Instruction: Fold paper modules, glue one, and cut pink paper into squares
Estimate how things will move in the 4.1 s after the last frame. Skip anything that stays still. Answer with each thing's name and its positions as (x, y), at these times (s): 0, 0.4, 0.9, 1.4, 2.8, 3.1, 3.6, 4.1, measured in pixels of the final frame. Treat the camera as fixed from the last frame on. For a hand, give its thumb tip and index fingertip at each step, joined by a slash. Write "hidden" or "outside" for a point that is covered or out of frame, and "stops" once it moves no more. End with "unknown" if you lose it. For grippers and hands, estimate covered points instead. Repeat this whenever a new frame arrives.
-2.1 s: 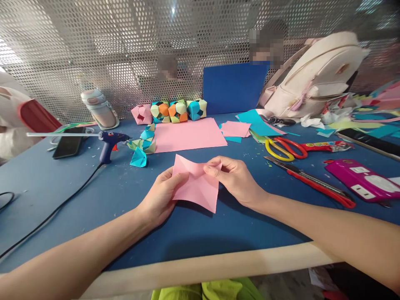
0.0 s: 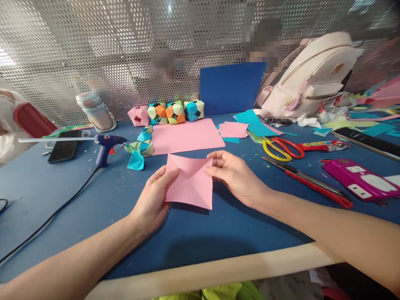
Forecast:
pink origami paper square: (189, 181) (191, 184) (193, 189) (194, 189) (200, 202) (203, 205) (203, 206) (196, 196)
left hand: (183, 170)/(182, 167) (183, 170)/(184, 169) (187, 174)/(188, 175) (186, 172)/(189, 175) (199, 187)/(195, 199) (202, 196)/(198, 205) (207, 195)/(202, 205) (198, 183)/(203, 190)
right hand: (203, 170)/(207, 160) (204, 172)/(205, 169) (201, 175)/(202, 176) (202, 173)/(201, 174) (198, 182)/(206, 182) (197, 183)/(205, 185) (196, 185)/(202, 187) (198, 186)/(203, 174)

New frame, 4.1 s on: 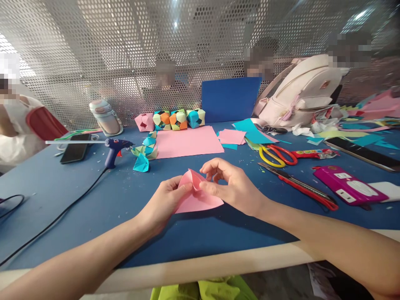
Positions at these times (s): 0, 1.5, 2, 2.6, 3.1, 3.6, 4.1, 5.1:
pink origami paper square: (196, 194) (196, 202) (195, 205) (197, 201) (197, 202) (196, 204) (197, 198) (197, 204)
left hand: (199, 183)/(202, 190) (199, 184)/(194, 194) (198, 182)/(196, 188) (198, 183)/(194, 190) (197, 195)/(193, 195) (196, 200)/(194, 199) (196, 187)/(193, 194) (199, 193)/(197, 195)
right hand: (198, 185)/(203, 175) (200, 187)/(202, 190) (198, 190)/(204, 195) (201, 187)/(206, 192) (199, 189)/(204, 193) (198, 194)/(203, 196) (202, 188)/(201, 189) (208, 193)/(192, 196)

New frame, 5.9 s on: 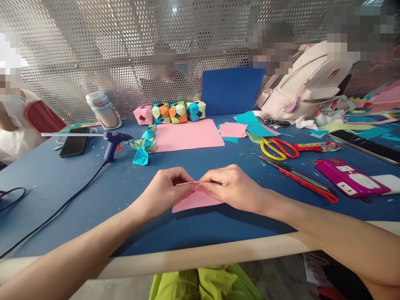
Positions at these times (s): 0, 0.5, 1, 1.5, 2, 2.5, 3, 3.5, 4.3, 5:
pink origami paper square: (196, 197) (198, 194) (197, 212) (192, 179) (195, 180) (194, 184) stops
left hand: (198, 185)/(193, 190) (197, 184)/(199, 191) (197, 201)/(192, 203) (189, 174)/(183, 177) (194, 176)/(194, 174) (195, 175)/(192, 179) (190, 181)/(189, 182) (187, 178)/(187, 178) (191, 176)/(189, 176) (190, 179)/(191, 179)
right hand: (198, 185)/(200, 191) (200, 184)/(200, 190) (201, 197)/(201, 205) (197, 170)/(198, 164) (199, 172)/(205, 176) (202, 171)/(197, 177) (202, 166)/(202, 174) (200, 169)/(203, 175) (197, 177)/(195, 181) (203, 168)/(205, 176)

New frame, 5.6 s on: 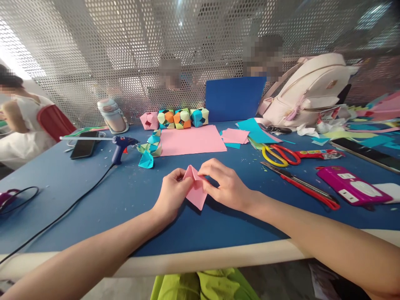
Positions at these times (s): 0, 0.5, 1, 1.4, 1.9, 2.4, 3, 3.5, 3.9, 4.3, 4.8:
pink origami paper square: (196, 187) (196, 185) (201, 190) (203, 190) (203, 196) (202, 196) (201, 189) (204, 196) (206, 204) (201, 188) (199, 181)
left hand: (194, 179)/(193, 181) (194, 177)/(194, 180) (200, 180)/(198, 184) (200, 182)/(202, 183) (202, 185)/(199, 188) (199, 185)/(196, 189) (194, 183)/(192, 185) (200, 186)/(195, 189) (199, 191)/(196, 194) (193, 180)/(195, 180) (191, 179)/(188, 179)
right hand: (205, 178)/(200, 181) (204, 178)/(199, 183) (203, 179)/(200, 179) (206, 180)/(203, 179) (201, 177)/(197, 182) (200, 176)/(197, 182) (202, 177)/(203, 185) (200, 180)/(200, 186) (199, 182)/(201, 188) (203, 178)/(205, 182) (200, 190)/(199, 172)

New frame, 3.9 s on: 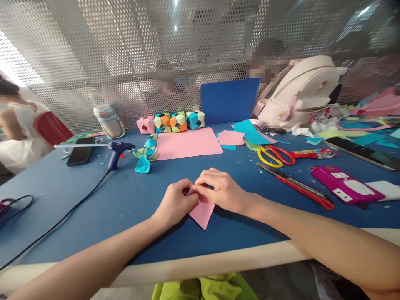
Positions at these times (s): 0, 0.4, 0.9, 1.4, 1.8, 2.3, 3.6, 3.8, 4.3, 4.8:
pink origami paper square: (201, 208) (196, 191) (195, 185) (197, 189) (196, 189) (196, 195) (195, 191) (195, 190) (197, 190) (198, 191)
left hand: (195, 195)/(192, 199) (189, 184)/(190, 184) (187, 183)/(184, 183) (198, 191)/(192, 189) (201, 189)/(197, 187) (202, 196)/(200, 192) (197, 189)/(193, 187) (196, 190)/(195, 185) (194, 181)/(197, 182) (194, 181)/(197, 184)
right hand: (194, 186)/(196, 192) (198, 181)/(200, 186) (195, 194)/(194, 176) (206, 177)/(199, 170) (203, 182)/(206, 186) (202, 181)/(203, 189) (199, 181)/(192, 182) stops

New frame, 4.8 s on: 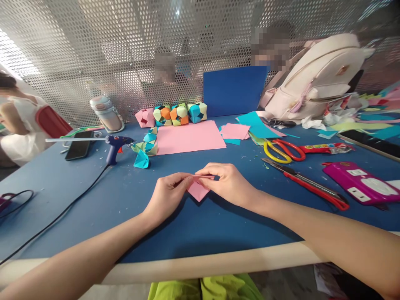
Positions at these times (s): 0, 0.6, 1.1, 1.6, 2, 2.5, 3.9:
pink origami paper square: (199, 188) (197, 190) (198, 191) (195, 190) (193, 191) (192, 190) (193, 157)
turquoise folded paper module: (141, 160) (141, 160) (141, 160) (141, 160) (141, 160) (141, 160) (184, 176)
left hand: (194, 178)/(197, 181) (193, 177)/(198, 181) (196, 180)/(196, 187) (193, 186)/(187, 190) (189, 189)/(187, 187) (194, 182)/(195, 189) (180, 172)/(174, 173)
right hand: (200, 179)/(193, 179) (198, 180)/(193, 178) (200, 177)/(197, 184) (199, 183)/(202, 191) (201, 183)/(206, 191) (200, 183)/(206, 190) (192, 159)/(196, 163)

